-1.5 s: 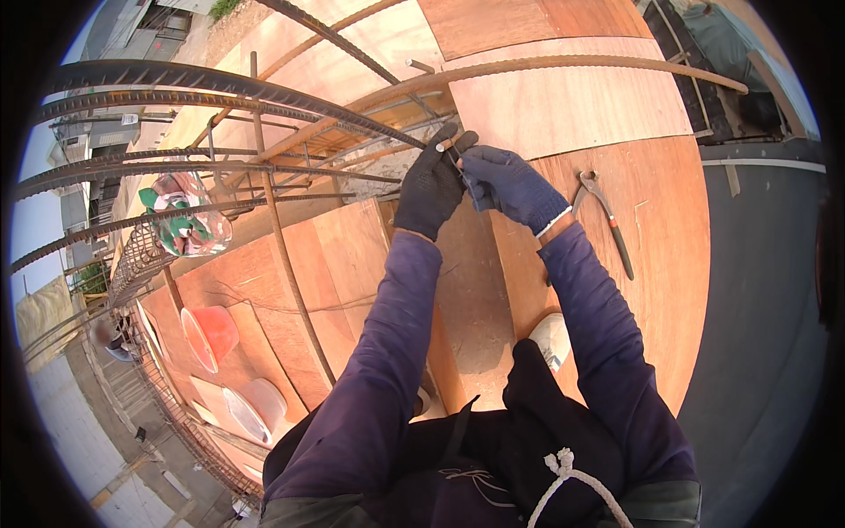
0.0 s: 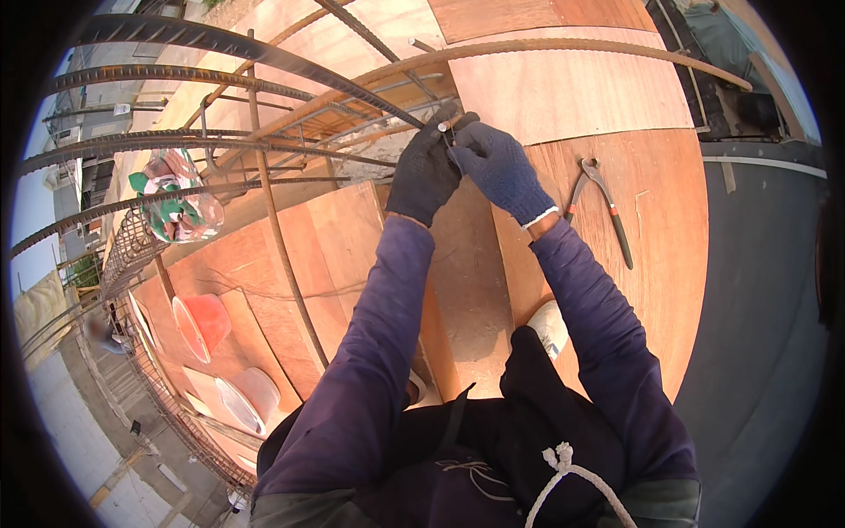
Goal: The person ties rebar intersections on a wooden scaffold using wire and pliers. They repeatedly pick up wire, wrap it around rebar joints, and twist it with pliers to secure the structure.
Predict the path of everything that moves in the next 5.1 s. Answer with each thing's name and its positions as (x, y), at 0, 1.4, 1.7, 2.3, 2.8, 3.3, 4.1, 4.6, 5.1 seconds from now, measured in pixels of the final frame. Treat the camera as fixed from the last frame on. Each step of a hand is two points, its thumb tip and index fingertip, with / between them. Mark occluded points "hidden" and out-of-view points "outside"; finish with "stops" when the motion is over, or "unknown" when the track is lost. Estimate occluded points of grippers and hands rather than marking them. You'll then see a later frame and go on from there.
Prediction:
left hand: (438, 125)/(456, 106) (438, 150)/(449, 153) (443, 170)/(451, 166) (449, 160)/(442, 160) (454, 156)/(462, 172) (449, 157)/(458, 169) (446, 164)/(431, 174) (442, 164)/(446, 179) (444, 161)/(453, 171)
right hand: (458, 149)/(465, 149) (458, 148)/(454, 166) (457, 150)/(453, 168) (450, 148)/(445, 165) (456, 149)/(448, 163) (458, 152)/(455, 161) (463, 145)/(458, 137) (458, 145)/(453, 133) (458, 147)/(450, 151)

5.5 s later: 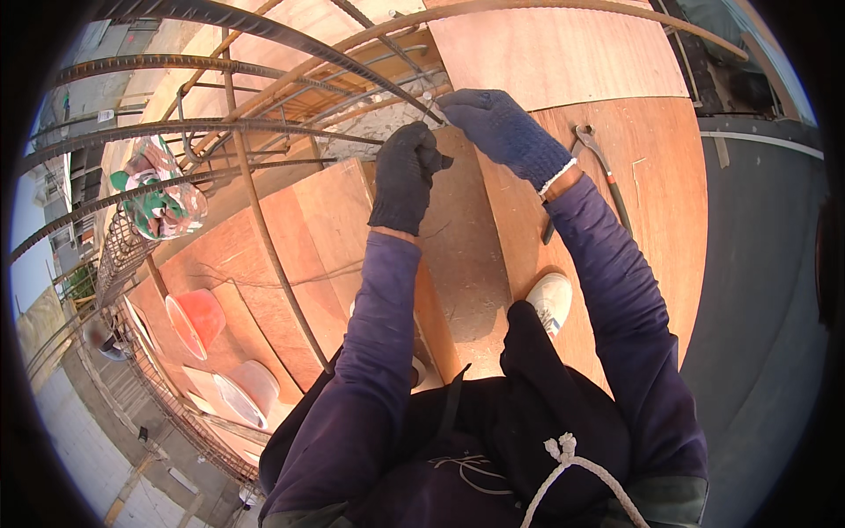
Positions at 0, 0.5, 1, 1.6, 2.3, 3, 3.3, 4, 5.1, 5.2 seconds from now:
thin metal tie wire: (429, 111) (430, 115) (431, 114) (430, 117) (431, 114) (440, 98) (498, 176) (452, 121) (465, 144) (464, 158)
left hand: (416, 127)/(418, 151) (431, 129)/(442, 144) (433, 125)/(449, 143) (424, 135)/(444, 144) (435, 125)/(458, 123) (422, 116)/(442, 127) (484, 112)/(481, 104) (467, 136)/(464, 133) (468, 169)/(464, 164) (446, 151)/(441, 144)
right hand: (448, 115)/(438, 103) (438, 121)/(430, 115) (440, 113)/(428, 121) (458, 138)/(440, 118) (452, 125)/(440, 112) (472, 102)/(461, 94) (462, 120)/(449, 119) (459, 104)/(443, 105) (450, 107)/(434, 123) (442, 110)/(436, 129)

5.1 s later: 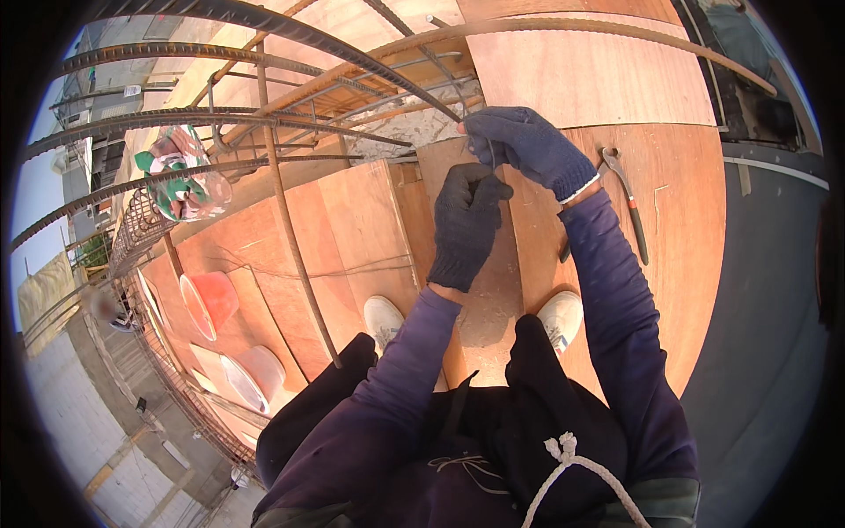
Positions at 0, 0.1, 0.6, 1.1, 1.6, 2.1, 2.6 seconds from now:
thin metal tie wire: (492, 157) (491, 171) (463, 109) (465, 106) (465, 108) (467, 111) (447, 115)
left hand: (493, 182)/(490, 177) (473, 163)/(469, 155) (444, 129)/(449, 127) (443, 130)/(444, 123) (441, 130)/(440, 124) (440, 133)/(442, 128) (454, 129)/(461, 126)
right hand: (480, 120)/(464, 133) (473, 122)/(465, 140) (488, 123)/(479, 118) (502, 115)/(490, 109) (495, 98)/(490, 112) (493, 102)/(491, 109) (451, 123)/(458, 125)

